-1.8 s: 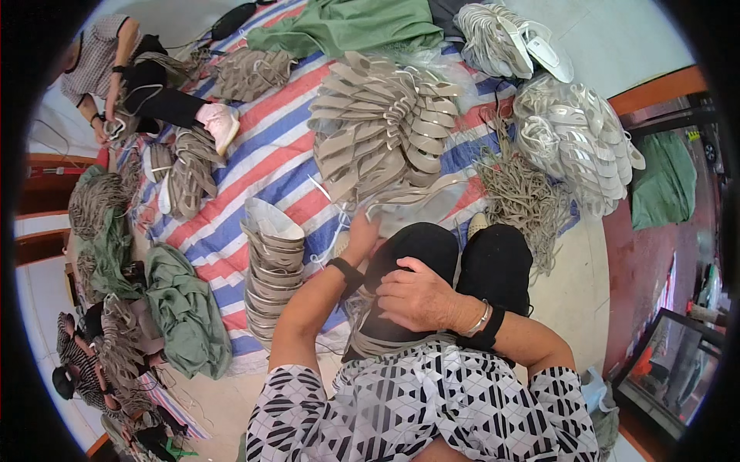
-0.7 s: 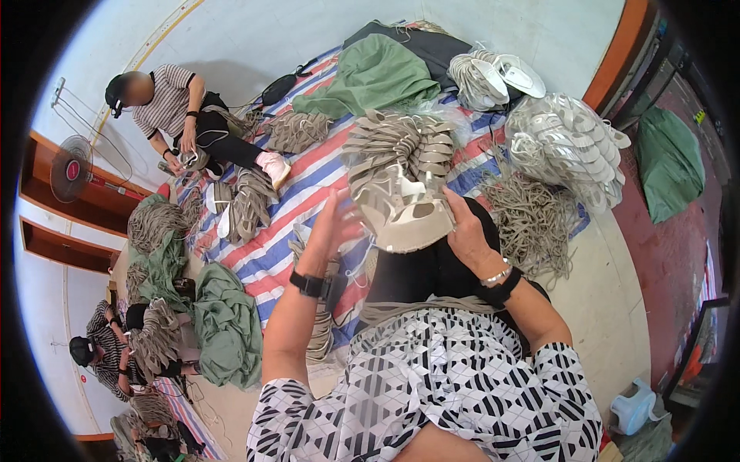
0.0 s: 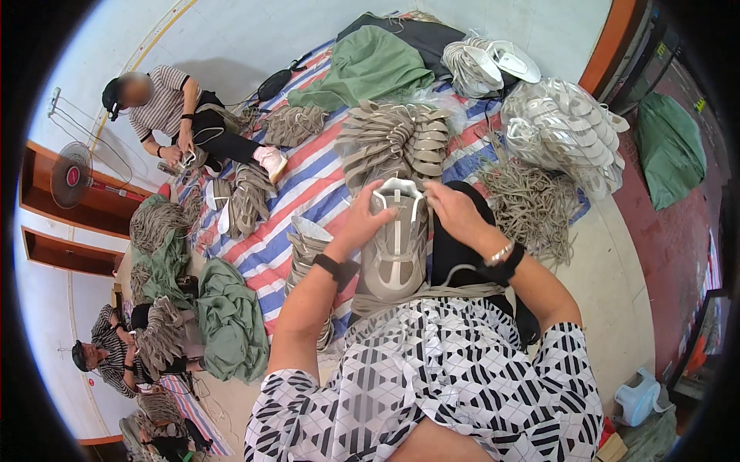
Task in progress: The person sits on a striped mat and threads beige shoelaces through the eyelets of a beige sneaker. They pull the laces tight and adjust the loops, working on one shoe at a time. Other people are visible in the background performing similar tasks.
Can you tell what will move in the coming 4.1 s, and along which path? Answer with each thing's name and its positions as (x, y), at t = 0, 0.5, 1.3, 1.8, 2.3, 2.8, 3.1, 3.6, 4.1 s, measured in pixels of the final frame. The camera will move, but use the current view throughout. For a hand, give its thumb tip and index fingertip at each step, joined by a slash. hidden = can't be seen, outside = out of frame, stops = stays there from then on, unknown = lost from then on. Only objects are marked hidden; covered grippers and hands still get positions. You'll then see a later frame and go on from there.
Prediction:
flat beige shoelace: hidden hidden hidden hidden (439, 258) (439, 258) (446, 265) (475, 219) (429, 249)
left hand: (396, 213)/(381, 182) (363, 206)/(372, 194) (343, 216)/(342, 203) (401, 212)/(391, 191) (403, 207)/(388, 185) (429, 236)/(435, 216) (444, 267)/(455, 254) (325, 258)/(327, 272) (419, 264)/(415, 264)
right hand: (433, 204)/(428, 194) (405, 154)/(398, 166) (404, 195)/(405, 175) (409, 198)/(413, 189) (429, 231)/(428, 216) (459, 258)/(457, 250) (452, 262)/(455, 261) (587, 191)/(587, 195) (443, 232)/(432, 226)

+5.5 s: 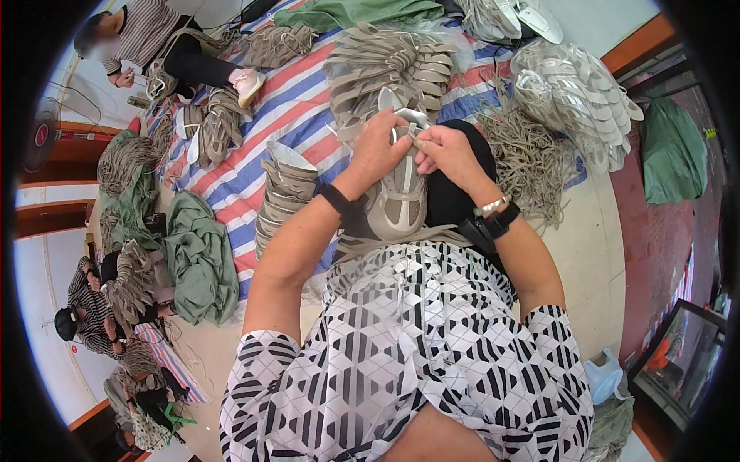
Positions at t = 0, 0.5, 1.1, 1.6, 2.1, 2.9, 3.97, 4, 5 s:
flat beige shoelace: (416, 143) (419, 187) (416, 191) stops
left hand: (410, 140)/(401, 121) (399, 176)/(381, 128) (397, 188)/(381, 138) (398, 187)/(381, 139) (397, 187)/(382, 139) (387, 189)/(394, 168) (353, 167)/(351, 168) (341, 161)/(340, 163) (66, 299)/(65, 304)
right hand: (419, 141)/(414, 143) (425, 186)/(427, 184) (421, 189)/(425, 190) (423, 191)/(423, 196) (417, 189)/(419, 189) (418, 187)/(420, 187) (439, 196)/(431, 206) (437, 203)/(428, 213) (633, 324)/(635, 323)

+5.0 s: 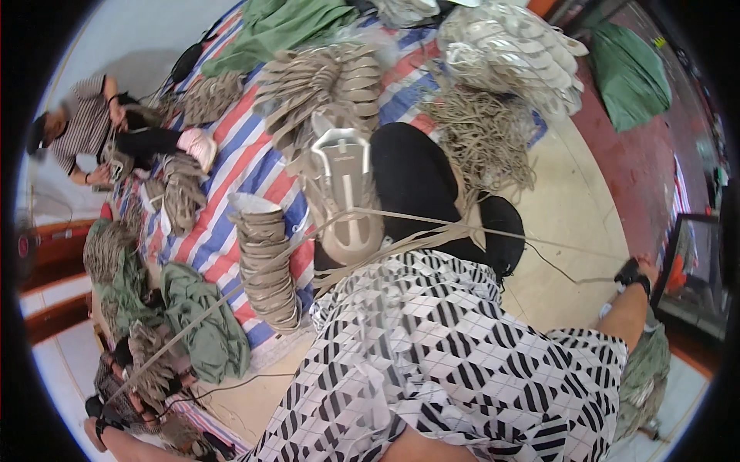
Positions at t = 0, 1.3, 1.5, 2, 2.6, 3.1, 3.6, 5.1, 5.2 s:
flat beige shoelace: (361, 211) (373, 212) (372, 213) (348, 213) (350, 217) (369, 216) (359, 214) (396, 187) (398, 186)
left hand: (92, 394)/(93, 399) (362, 203)/(361, 201) (364, 203)/(359, 203) (304, 139)/(311, 135) (316, 140)/(328, 130) (361, 175)/(363, 177) (355, 201)/(348, 197) (326, 178)/(335, 173) (325, 179)/(331, 172)
right hand: (639, 258)/(640, 256) (381, 208)/(384, 212) (375, 205)/(378, 205) (368, 206)/(366, 196) (378, 213)/(368, 197) (384, 213)/(375, 200) (379, 212)/(373, 200) (568, 130)/(567, 121) (582, 134)/(578, 126)

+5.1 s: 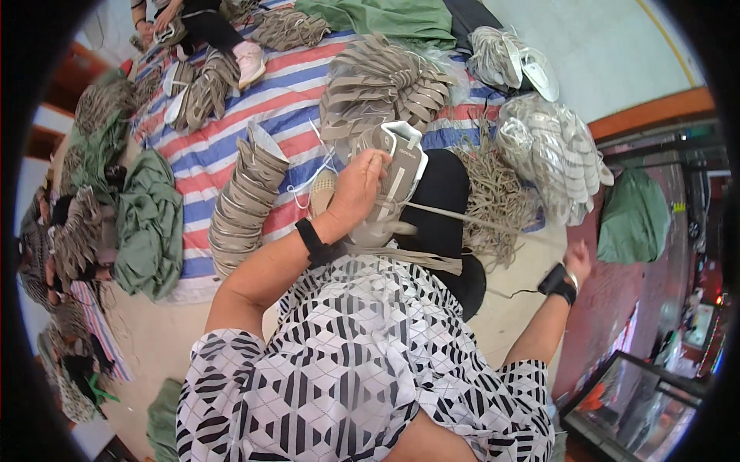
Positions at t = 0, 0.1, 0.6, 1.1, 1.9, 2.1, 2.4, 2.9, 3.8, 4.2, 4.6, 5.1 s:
beige sneaker upper with white trim: (387, 185) (384, 184) (372, 183) (372, 187) (378, 186) (376, 185) (373, 185) (383, 183) (382, 182) (379, 187) (379, 187) (384, 184)
flat beige shoelace: (402, 204) (403, 205) (375, 204) (375, 207) (386, 205) (383, 204) (379, 204) (379, 205) (373, 207) (391, 197) (374, 205) (395, 197)
left hand: (376, 159)/(383, 160) (375, 159)/(379, 158) (364, 151)/(390, 153) (373, 178)/(376, 170) (364, 197)/(355, 202) (367, 198)/(358, 201) (364, 199)/(353, 205) (362, 199)/(354, 199) (353, 199)/(365, 187) (359, 194)/(360, 186) (359, 198)/(366, 188) (411, 163)/(408, 157)
right hand: (569, 234)/(571, 227) (577, 243)/(576, 236) (369, 175)/(365, 173) (382, 169)/(381, 171) (477, 194)/(478, 197) (413, 155)/(405, 159) (389, 175)/(382, 179) (379, 184)/(377, 192) (367, 188)/(374, 195) (450, 103)/(448, 113) (373, 198)/(372, 195) (438, 126)/(443, 121)

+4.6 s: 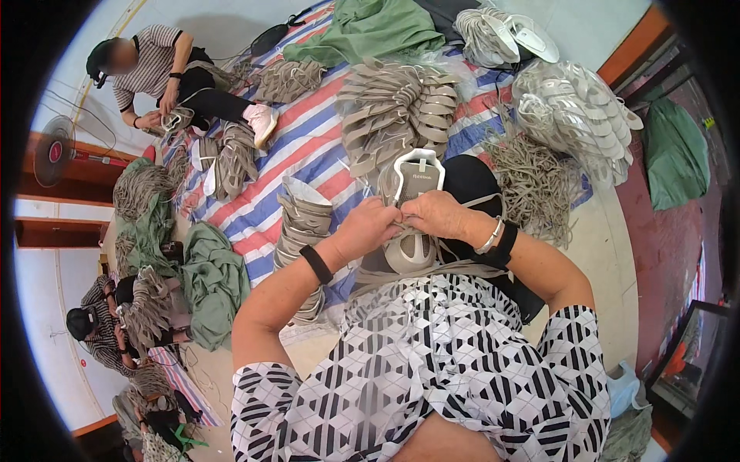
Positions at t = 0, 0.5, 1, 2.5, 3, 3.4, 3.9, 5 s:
flat beige shoelace: (410, 231) (424, 222) (421, 222) (468, 177) (417, 225) (417, 229) (418, 225) (417, 221)
left hand: (395, 228)/(398, 218) (429, 184)/(426, 179) (423, 158)/(427, 165) (469, 177)/(471, 191) (394, 211)/(383, 209) (408, 226)/(396, 222) (393, 232)/(383, 232) (417, 243)/(410, 214)
right hand: (409, 225)/(408, 221) (442, 142)/(446, 134) (429, 146)/(409, 150) (625, 69)/(613, 56) (456, 218)/(455, 239) (432, 231)/(437, 245) (448, 221)/(450, 227) (432, 73)/(431, 90)

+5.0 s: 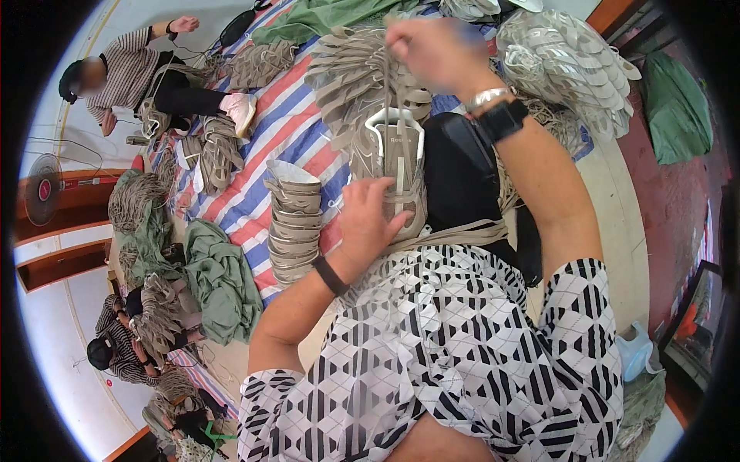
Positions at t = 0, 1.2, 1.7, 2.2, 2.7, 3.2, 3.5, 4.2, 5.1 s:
beige sneaker upper with white trim: (393, 176) (374, 187) (389, 177) (386, 172) (396, 172) (392, 178) stops
flat beige shoelace: (397, 191) (385, 200) (395, 194) (397, 193) (376, 197) (362, 205) (401, 198) (399, 188) (401, 193)
left hand: (403, 213)/(391, 183) (448, 460)/(464, 438) (414, 246)/(428, 237) (419, 247)/(430, 237) (424, 241)/(432, 233) (381, 188)/(380, 176) (414, 195)/(412, 180) (211, 184)/(214, 184) (371, 181)/(370, 167)
right hand: (391, 29)/(394, 47) (398, 69)/(397, 90) (389, 135)/(402, 148) (402, 192)/(401, 183) (371, 106)/(381, 128) (392, 113)/(405, 101) (375, 175)/(390, 150) (560, 104)/(551, 102) (436, 162)/(438, 159)

